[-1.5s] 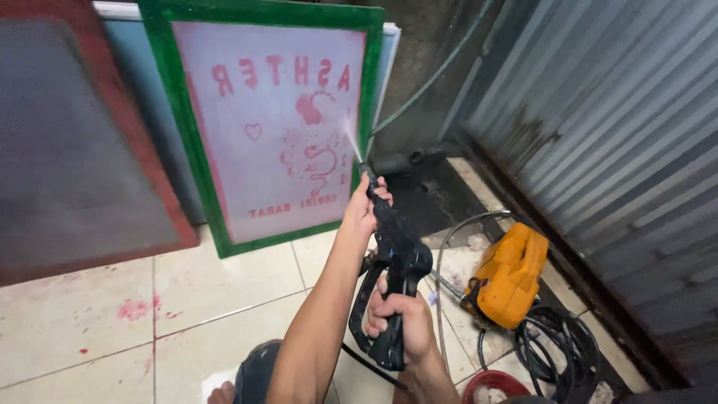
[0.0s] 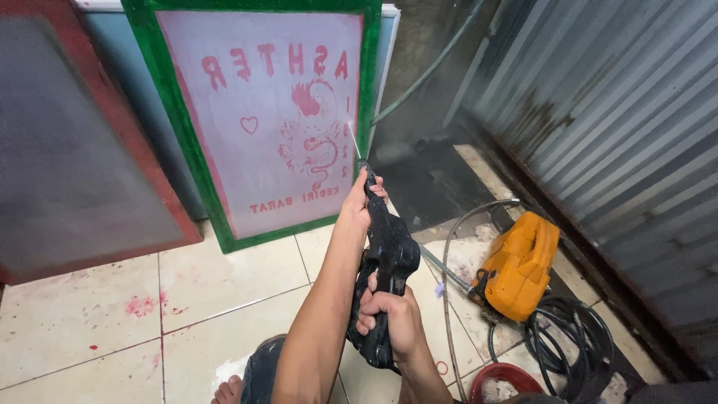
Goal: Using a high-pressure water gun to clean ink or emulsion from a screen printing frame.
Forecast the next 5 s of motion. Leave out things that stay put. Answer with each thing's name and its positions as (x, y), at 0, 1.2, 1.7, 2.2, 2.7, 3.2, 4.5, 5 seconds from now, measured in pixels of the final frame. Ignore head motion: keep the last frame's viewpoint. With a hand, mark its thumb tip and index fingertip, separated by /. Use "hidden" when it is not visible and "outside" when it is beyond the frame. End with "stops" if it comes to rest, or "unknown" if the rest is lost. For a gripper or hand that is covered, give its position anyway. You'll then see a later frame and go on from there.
black pressure washer spray gun: (392, 249) (400, 192) (403, 180) (402, 177) (404, 176) stops
left hand: (365, 166)/(375, 177) (395, 119)/(397, 137) (397, 122)/(385, 127) (390, 119)/(380, 130) (388, 123)/(377, 129) stops
right hand: (366, 311)/(372, 289) (384, 230)/(395, 222) (373, 229)/(383, 226) (376, 230)/(386, 229) (379, 230)/(389, 224) stops

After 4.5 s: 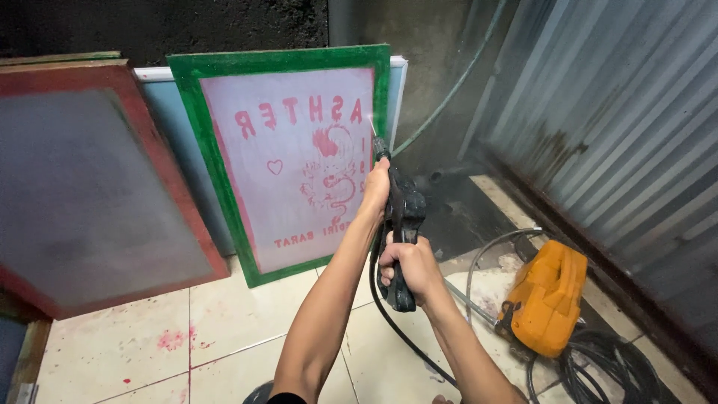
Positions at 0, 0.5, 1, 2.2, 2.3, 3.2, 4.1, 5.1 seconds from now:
black pressure washer spray gun: (405, 204) (408, 205) (409, 203) (389, 232) (388, 232) (387, 229) (384, 223) (369, 201)
left hand: (389, 157)/(382, 162) (387, 158)/(378, 162) (390, 156)/(381, 160) (369, 196)/(375, 204) (370, 197)/(375, 204) (366, 193)/(373, 200) (371, 176)/(368, 174) (350, 140)/(342, 134)
right hand: (378, 259)/(386, 257) (383, 258)/(391, 255) (382, 258)/(392, 257) (375, 286)/(382, 279) (374, 285)/(382, 279) (372, 283)/(380, 277) (360, 286)/(372, 284) (347, 264)/(356, 258)

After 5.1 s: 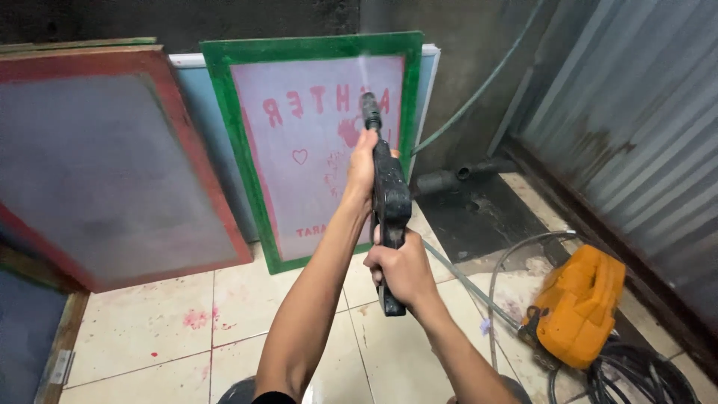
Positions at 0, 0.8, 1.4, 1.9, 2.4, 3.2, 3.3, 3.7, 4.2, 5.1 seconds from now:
black pressure washer spray gun: (392, 195) (394, 196) (401, 200) (416, 202) (416, 202) (422, 203) (423, 203) (424, 200) (425, 201) (428, 224)
left hand: (375, 131)/(367, 125) (374, 130)/(363, 125) (389, 140)/(402, 141) (405, 137)/(399, 129) (401, 135)/(396, 128) (409, 147)/(400, 142) (409, 146)/(401, 141) (410, 138)/(402, 133) (411, 139)/(404, 135) (420, 176)/(408, 172)
right hand: (367, 259)/(375, 253) (371, 259)/(383, 256) (374, 261)/(383, 258) (387, 263)/(394, 260) (388, 260)/(396, 256) (394, 259)/(400, 262) (393, 260)/(401, 261) (395, 260)/(402, 263) (396, 260)/(404, 262) (404, 279)/(413, 281)

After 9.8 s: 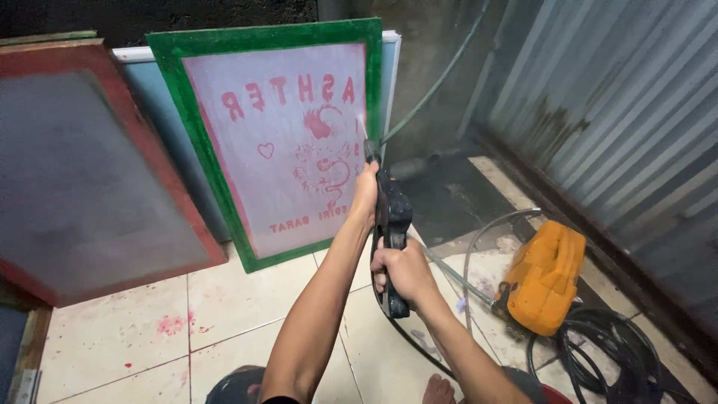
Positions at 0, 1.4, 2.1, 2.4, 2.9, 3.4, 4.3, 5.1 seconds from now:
black pressure washer spray gun: (395, 209) (379, 229) (370, 236) (394, 235) (397, 238) (395, 238) (391, 237) (378, 290)
left hand: (377, 164)/(369, 160) (359, 175)/(360, 172) (359, 201)/(359, 193) (384, 202)/(376, 200) (383, 207)/(380, 202) (382, 204)/(376, 202) (378, 206)/(378, 200) (376, 258)/(370, 257)
right hand: (370, 266)/(378, 265) (363, 288)/(369, 287) (348, 292)/(351, 292) (371, 290)/(374, 291) (374, 292)/(376, 292) (371, 290)/(374, 290) (369, 290)/(372, 290) (359, 341)/(363, 342)

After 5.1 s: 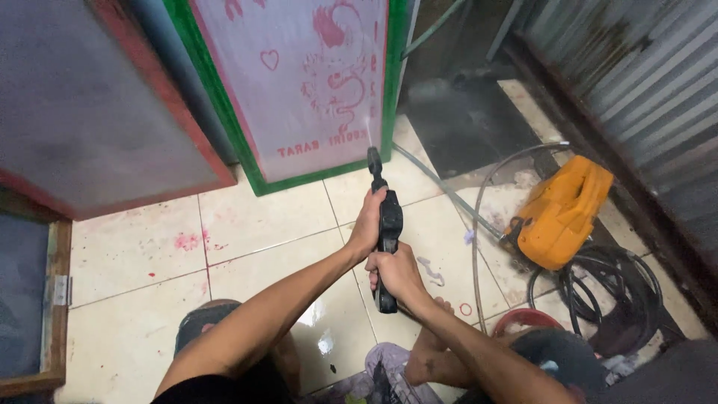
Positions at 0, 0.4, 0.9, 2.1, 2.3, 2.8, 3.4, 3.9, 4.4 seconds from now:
black pressure washer spray gun: (389, 218) (396, 211) (398, 207) (397, 199) (399, 199) (400, 197) (390, 199) (365, 197) (361, 169)
left hand: (389, 185)/(382, 183) (390, 179)/(384, 177) (395, 174)/(387, 170) (392, 165)/(391, 160) (391, 166)/(389, 160) (392, 167)/(390, 162) (383, 164)/(376, 163) (354, 166)/(355, 159) (349, 133)/(348, 119)
right hand: (368, 266)/(372, 267) (373, 260)/(375, 262) (374, 256)/(375, 259) (371, 251)/(372, 252) (373, 250)/(372, 251) (373, 249)/(375, 251) (371, 252)/(370, 251) (350, 251)/(350, 253) (341, 226)/(342, 231)

